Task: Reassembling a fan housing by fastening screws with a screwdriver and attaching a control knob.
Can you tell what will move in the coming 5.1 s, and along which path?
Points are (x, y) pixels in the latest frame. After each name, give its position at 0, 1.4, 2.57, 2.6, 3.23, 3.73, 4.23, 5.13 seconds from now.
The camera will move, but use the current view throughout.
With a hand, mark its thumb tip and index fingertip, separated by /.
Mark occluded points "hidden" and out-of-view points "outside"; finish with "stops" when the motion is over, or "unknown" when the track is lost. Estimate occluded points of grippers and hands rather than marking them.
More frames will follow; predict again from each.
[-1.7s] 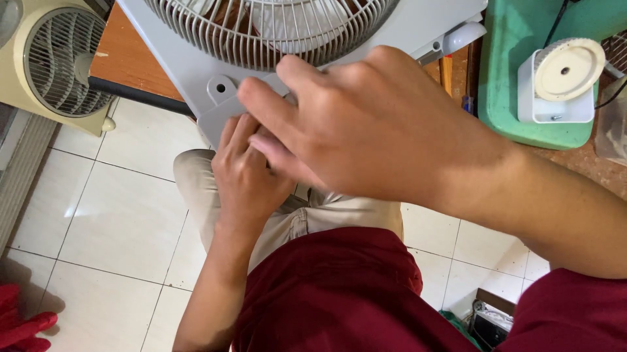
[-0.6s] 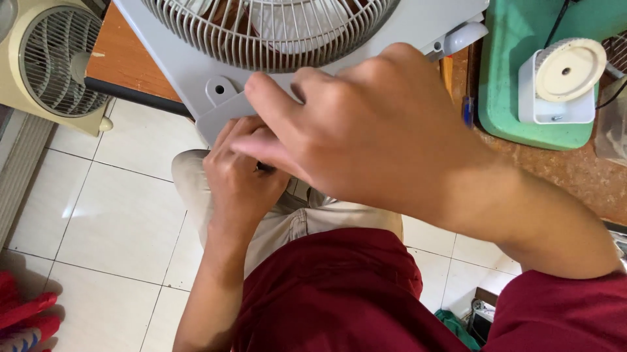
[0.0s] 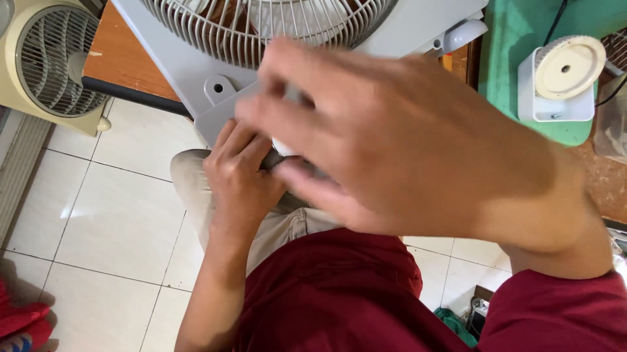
screwdriver with American flag handle: (282, 146) (294, 123) (279, 136) (278, 136) (289, 126) (536, 148) outside outside
left hand: (288, 137)/(273, 148) (272, 139)/(277, 134) (272, 142)/(270, 133) (275, 142)/(269, 132) (291, 144)/(270, 137) (295, 166)/(272, 168) (428, 169)/(432, 169) (485, 160)/(482, 133)
right hand: (262, 168)/(286, 114) (274, 148)/(300, 122) (277, 149)/(281, 115) (283, 153)/(284, 124) (293, 147)/(285, 114) unknown

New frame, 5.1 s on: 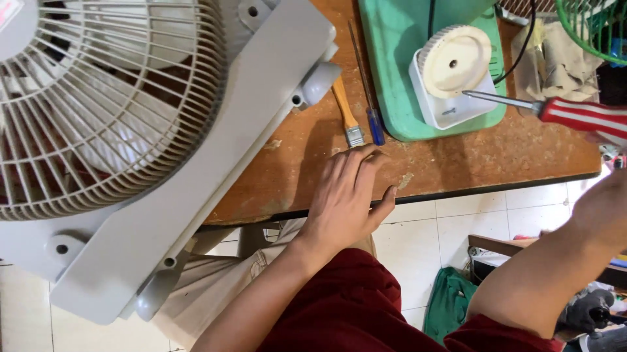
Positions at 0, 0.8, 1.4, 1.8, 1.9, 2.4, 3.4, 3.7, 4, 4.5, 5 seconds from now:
screwdriver with American flag handle: (563, 111) (546, 110) (543, 116) (548, 106) (554, 111) (534, 109) (509, 138) (480, 133) (448, 142) (417, 144) (400, 141)
small metal screw: (449, 111) (449, 111) (449, 111) (449, 111) (449, 111) (433, 101) (365, 130) (327, 127) (281, 116) (255, 122) (238, 127)
left hand: (394, 188)/(383, 159) (366, 189)/(358, 162) (372, 186)/(362, 159) (370, 184)/(359, 157) (370, 184)/(359, 157) (367, 184)/(356, 159) (379, 144)/(374, 110) (320, 135)/(335, 117) (251, 131)/(262, 100) (221, 146)/(215, 110) (199, 152)/(191, 129)
right hand: (610, 127)/(624, 113) (579, 104)/(610, 83) (593, 118)/(623, 97) (607, 109)/(619, 98) (621, 117)/(622, 102) (563, 108)/(599, 93) (585, 152)/(614, 125) (565, 148)/(583, 111) (537, 166)/(554, 126) (509, 176)/(537, 131) (490, 168)/(515, 125)

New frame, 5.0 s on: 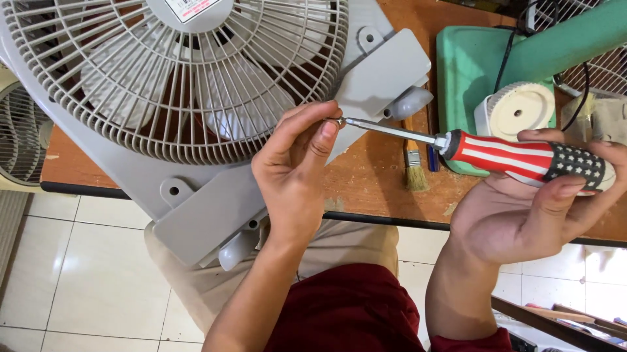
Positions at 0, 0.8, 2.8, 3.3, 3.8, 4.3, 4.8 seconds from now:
screwdriver with American flag handle: (490, 154) (454, 141) hidden outside outside outside outside
small metal screw: (340, 121) (333, 132) hidden (33, 104) hidden hidden hidden
left hand: (333, 127)/(332, 108) (326, 132)/(334, 122) outside (13, 124)/(12, 78) (10, 119)/outside (48, 111)/(32, 105) (41, 114)/(20, 92)
right hand: (574, 183)/(599, 153) (512, 145)/(506, 132) unknown

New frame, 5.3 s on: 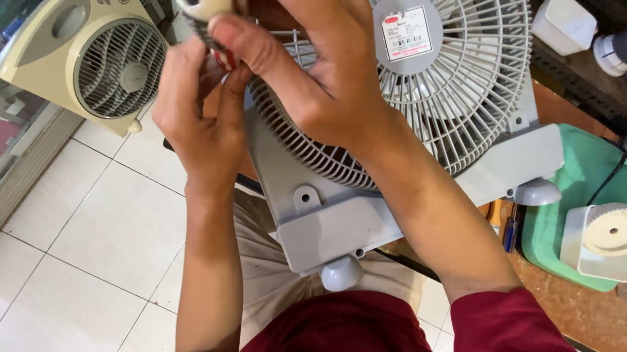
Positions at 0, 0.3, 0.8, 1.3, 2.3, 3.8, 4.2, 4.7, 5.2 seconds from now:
screwdriver with American flag handle: (213, 24) (212, 18) (226, 30) (207, 25) (215, 28) (205, 33) (218, 24) (197, 32) (225, 27)
left hand: (241, 60)/(218, 37) (231, 70)/(222, 47) (236, 79)/(236, 74) (228, 75)/(230, 70) (234, 77)/(235, 73) (241, 74)/(235, 41) (234, 96)/(207, 53) (232, 98)/(204, 57) (248, 93)/(220, 59)
right hand: (224, 24)/(223, 10) (223, 33)/outside (183, 61)/outside (226, 46)/outside (222, 62)/outside (213, 55)/outside (203, 27)/outside (207, 23)/outside (219, 17)/outside

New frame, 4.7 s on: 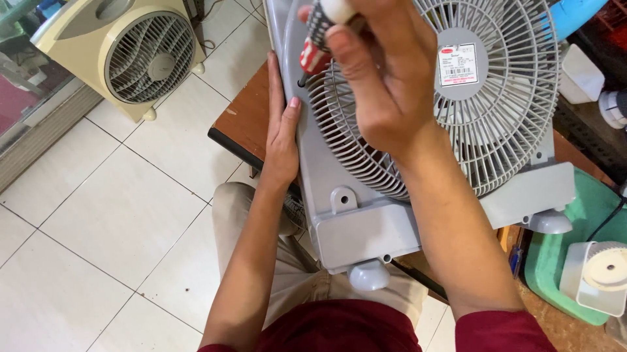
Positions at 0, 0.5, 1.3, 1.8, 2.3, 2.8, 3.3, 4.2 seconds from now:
screwdriver with American flag handle: (321, 37) (335, 37) (325, 36) (327, 50) (330, 48) (329, 36) (341, 35) (339, 37)
left hand: (293, 98)/(270, 58) (311, 96)/(276, 62) (295, 93)/(272, 67) (298, 94)/(276, 67) (286, 83)/(301, 80) (276, 77)/(299, 74) (280, 87)/(297, 79) (284, 47)/(294, 52)
right hand: (336, 32)/(319, 2) (331, 28)/outside (319, 37)/(326, 29) (289, 69)/(313, 7) (283, 71)/(320, 7) (327, 37)/(333, 2) (338, 51)/outside (339, 45)/outside

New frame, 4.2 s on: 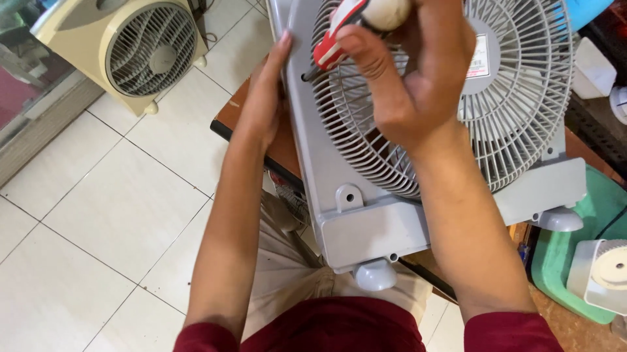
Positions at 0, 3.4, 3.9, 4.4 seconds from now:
screwdriver with American flag handle: (348, 27) (364, 45) (353, 47) (343, 50)
left hand: (289, 40)/(298, 46) (313, 96)/(297, 76) (311, 101)/(297, 84) (311, 103)/(294, 87)
right hand: (348, 36)/outside (325, 52)/(359, 6) unknown

